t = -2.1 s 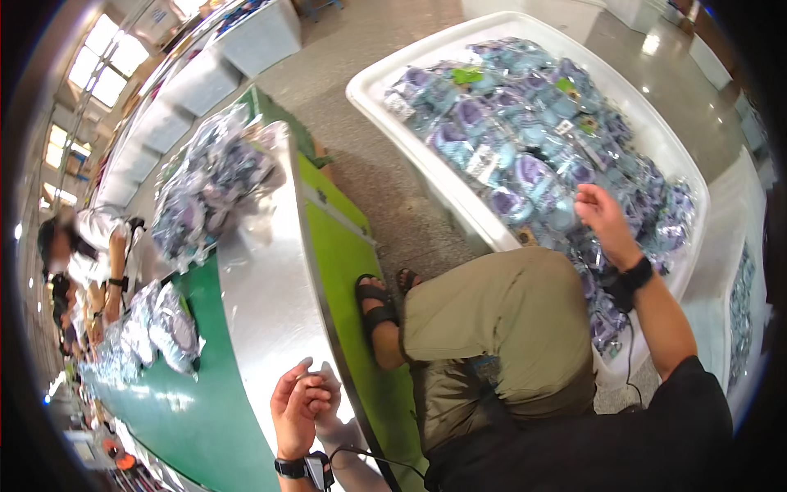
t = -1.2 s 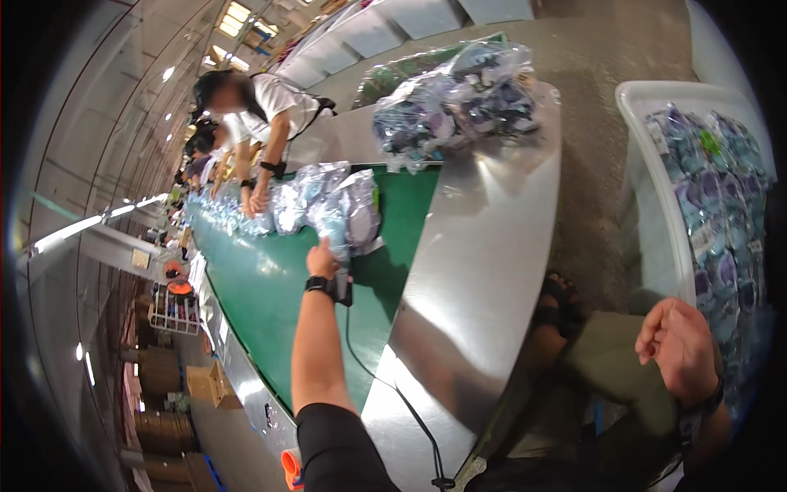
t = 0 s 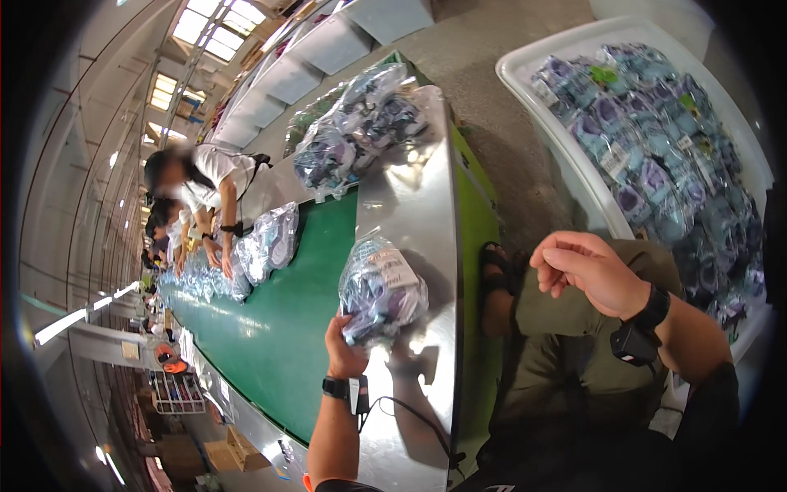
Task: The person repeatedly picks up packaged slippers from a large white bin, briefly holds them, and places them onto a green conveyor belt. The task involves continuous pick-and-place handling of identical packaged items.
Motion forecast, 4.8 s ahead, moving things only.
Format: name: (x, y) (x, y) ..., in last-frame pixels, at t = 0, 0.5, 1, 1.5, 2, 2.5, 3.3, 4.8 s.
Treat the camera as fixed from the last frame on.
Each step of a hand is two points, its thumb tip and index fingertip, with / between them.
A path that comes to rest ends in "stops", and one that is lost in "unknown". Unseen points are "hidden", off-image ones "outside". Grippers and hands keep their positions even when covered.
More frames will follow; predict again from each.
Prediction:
bagged pair of blue and purple shoes: (382, 293) (504, 352) (615, 293) (686, 171) (676, 165) (659, 182) hidden hidden
bagged pair of blue and purple shoes: (275, 236) (275, 236) (275, 236) (275, 236) (275, 236) (275, 236) (275, 236) (314, 265)
left hand: (344, 315)/(361, 303) (432, 354)/(450, 303) (425, 316)/(453, 287) (403, 288)/(421, 269) (417, 285)/(433, 270) (432, 287)/(445, 272) (446, 275)/(458, 264) (328, 288)/(348, 268)
right hand: (550, 252)/(538, 267) (537, 261)/(521, 276) (654, 212)/(628, 204) (709, 209)/(707, 217) (681, 169)/(684, 144) (672, 178)/(671, 154) (340, 244)/(351, 245) (328, 236)/(300, 244)

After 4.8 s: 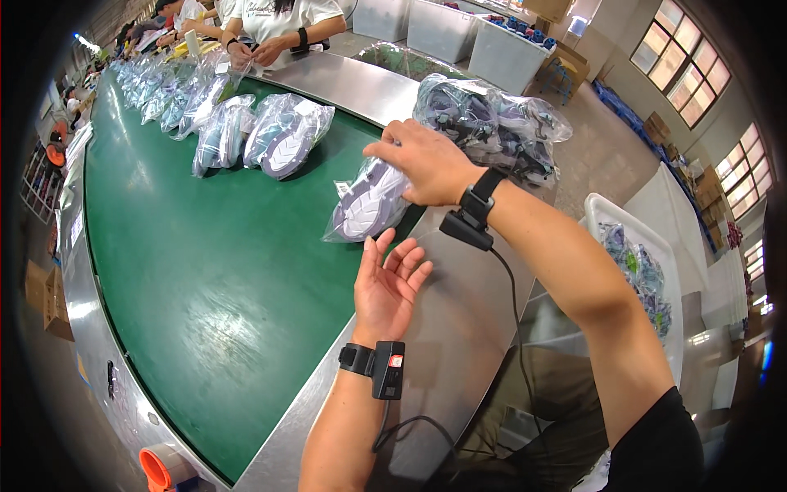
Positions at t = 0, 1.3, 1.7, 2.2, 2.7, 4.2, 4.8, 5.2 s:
bagged pair of blue and purple shoes: (371, 199) (503, 283) (500, 291) (483, 366) (643, 338) hidden hidden hidden
bagged pair of blue and purple shoes: (288, 135) (288, 135) (288, 135) (288, 135) (288, 135) (338, 166) (435, 256) (468, 305)
left hand: (366, 239)/(394, 234) (397, 255)/(440, 240) (388, 257)/(431, 243) (406, 286)/(425, 298) (433, 274)/(472, 283) (386, 242)/(425, 237) (371, 243)/(430, 227) (417, 270)/(466, 258)
right hand: (409, 185)/(374, 160) (501, 354)/(566, 256) (502, 370)/(567, 266) (514, 315)/(487, 321) (672, 325)/(654, 310) (350, 146)/(388, 153) (506, 265)/(503, 231) (567, 341)/(568, 338)

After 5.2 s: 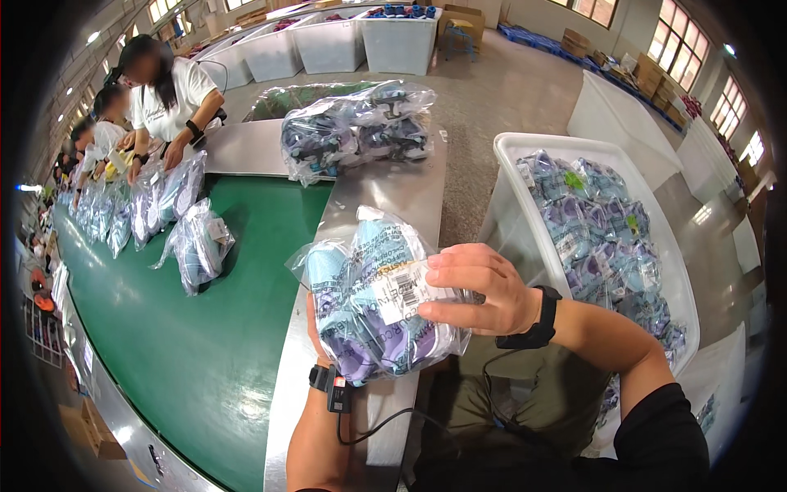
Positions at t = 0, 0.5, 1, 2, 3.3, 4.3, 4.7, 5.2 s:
bagged pair of blue and purple shoes: (379, 299) (421, 334) (536, 322) hidden hidden (675, 251) stops
bagged pair of blue and purple shoes: (198, 246) (198, 246) (198, 246) (198, 246) (337, 281) (470, 373) (675, 289) (675, 302)
left hand: (309, 288)/(355, 260) (348, 306)/(380, 292) (361, 296)/(407, 294) (381, 284)/(409, 283) (284, 283)/(335, 252) (371, 328)/(408, 324) (367, 307)/(409, 296) (382, 305)/(417, 297)
right hand: (449, 305)/(428, 304) (462, 265)/(447, 262) (581, 308)/(561, 285) (612, 197)/(604, 199) (380, 290)/(350, 297) (498, 344)/(480, 326) (703, 296)/(689, 287) (667, 307)/(661, 309)

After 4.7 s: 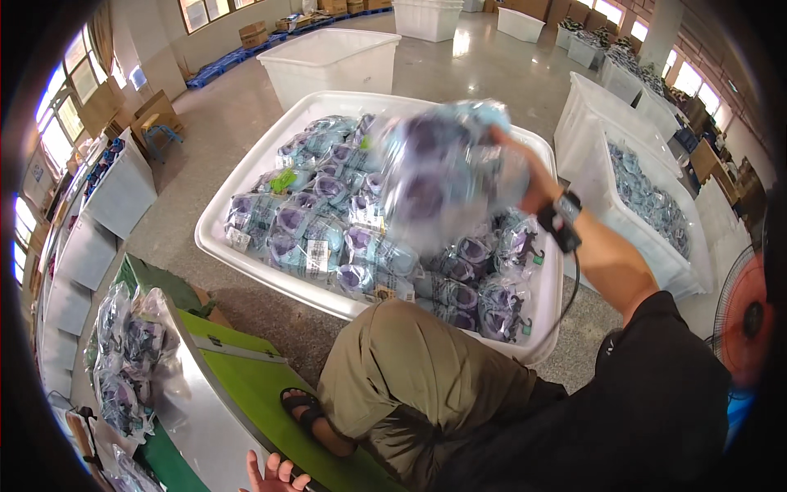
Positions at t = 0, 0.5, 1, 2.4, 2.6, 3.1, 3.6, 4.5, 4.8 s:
bagged pair of blue and purple shoes: (445, 175) (480, 152) stops
bagged pair of shoes with green label: (136, 489) (136, 489) (136, 489) (194, 471) (203, 457) (227, 442) (287, 459) (483, 160) (468, 195)
left hand: outside/(252, 454) (243, 485)/(257, 448) (252, 458)/(267, 432) outside/(199, 465) outside/(210, 452) (213, 488)/(214, 450) (245, 486)/(257, 450) (235, 483)/(247, 449) (238, 483)/(248, 452)
right hand: (490, 137)/(464, 147) (478, 165)/(475, 172) (177, 325)/(187, 323) (174, 473)/(147, 476) (188, 456)/(166, 464) (200, 423)/(188, 418) (227, 448)/(230, 430) (518, 155)/(518, 165) (498, 175)/(498, 176)

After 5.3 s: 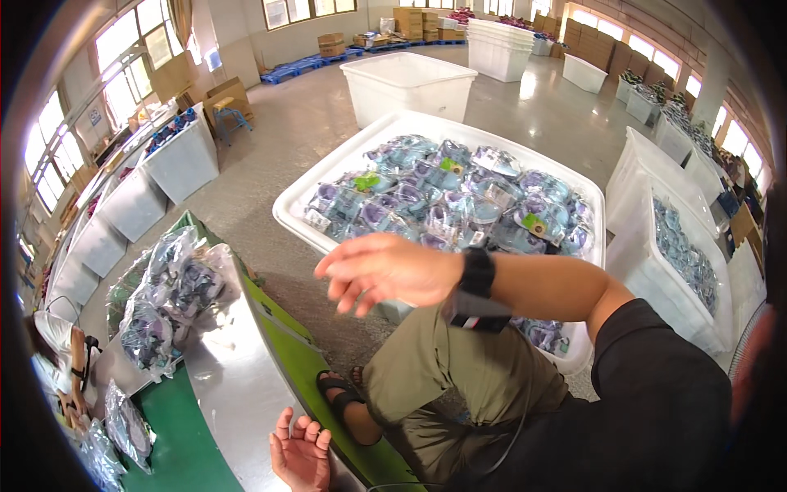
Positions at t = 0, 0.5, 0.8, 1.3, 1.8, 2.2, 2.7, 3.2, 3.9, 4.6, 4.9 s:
bagged pair of blue and purple shoes: (128, 424) (128, 424) (128, 424) (136, 438) (145, 446) (176, 443) (161, 449) (228, 419) (254, 423) (266, 435) (298, 441)
left hand: (267, 433)/(286, 409) (282, 419)/(301, 396) (280, 410)/(299, 391) (276, 405)/(291, 378) (269, 402)/(286, 384) (269, 403)/(282, 388) (235, 427)/(247, 404) (220, 450)/(235, 408) (227, 450)/(236, 415) (234, 448)/(248, 415) (246, 450)/(264, 422)
right hand: (335, 268)/(322, 276) (253, 343)/(252, 348) (165, 400)/(175, 404) (145, 437)/(133, 431) (204, 447)/(198, 456) (196, 428)/(187, 415) (183, 442)/(150, 430) (292, 478)/(248, 470) (291, 428)/(267, 394) (272, 386)/(262, 395) (262, 350)/(263, 381)

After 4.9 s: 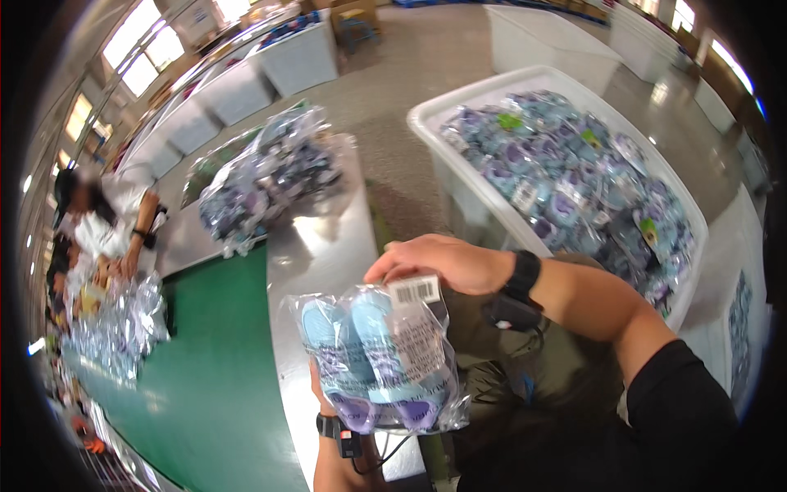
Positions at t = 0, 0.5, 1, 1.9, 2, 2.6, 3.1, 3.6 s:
bagged pair of blue and purple shoes: (375, 357) (437, 344) (649, 231) (627, 243) (627, 242) (619, 215) hidden hidden
left hand: (306, 351)/(337, 326) (323, 340)/(362, 327) (326, 338)/(368, 320) (325, 338)/(361, 322) (325, 337)/(362, 321) (342, 329)/(382, 315) (348, 325)/(386, 310) (351, 327)/(389, 310)
right hand: (389, 249)/(370, 283) (440, 298)/(439, 297) (676, 239)/(677, 240) (621, 255)/(631, 233) (621, 256)/(631, 232) (623, 210)/(624, 191) (436, 224)/(411, 243) (415, 286)/(407, 310)

